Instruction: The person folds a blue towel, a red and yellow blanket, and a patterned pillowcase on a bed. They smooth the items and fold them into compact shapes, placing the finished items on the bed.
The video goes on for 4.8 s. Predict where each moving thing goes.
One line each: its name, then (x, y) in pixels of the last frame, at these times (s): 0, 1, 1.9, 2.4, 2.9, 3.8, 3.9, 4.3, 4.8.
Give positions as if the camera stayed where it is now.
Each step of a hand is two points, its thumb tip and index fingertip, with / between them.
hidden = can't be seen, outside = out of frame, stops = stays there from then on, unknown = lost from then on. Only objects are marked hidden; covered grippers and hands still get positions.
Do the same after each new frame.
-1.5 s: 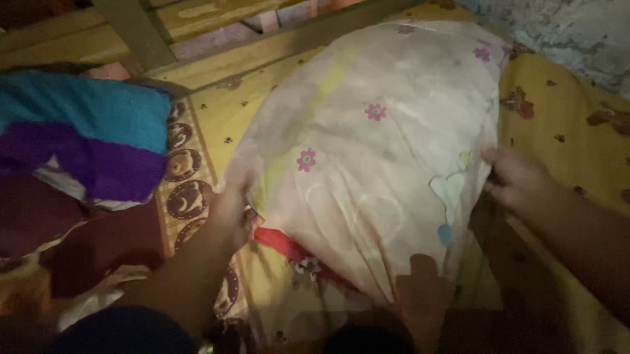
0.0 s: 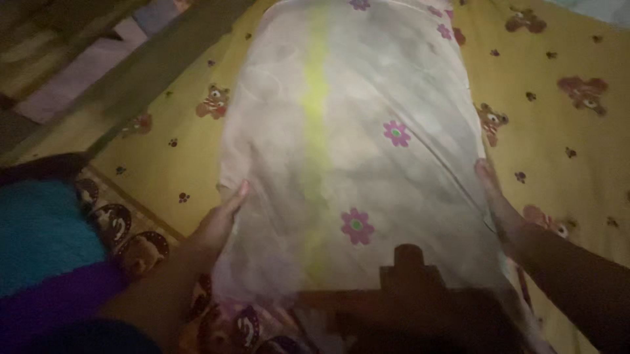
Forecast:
pale pink floral pillow: (356, 157) (540, 139) outside outside outside outside outside outside outside
left hand: (244, 187)/(244, 194) (376, 116)/(360, 140) (573, 171)/(516, 181) outside outside outside outside outside (610, 273)/(578, 265)
right hand: (480, 165)/(460, 183) outside outside outside outside outside outside outside outside

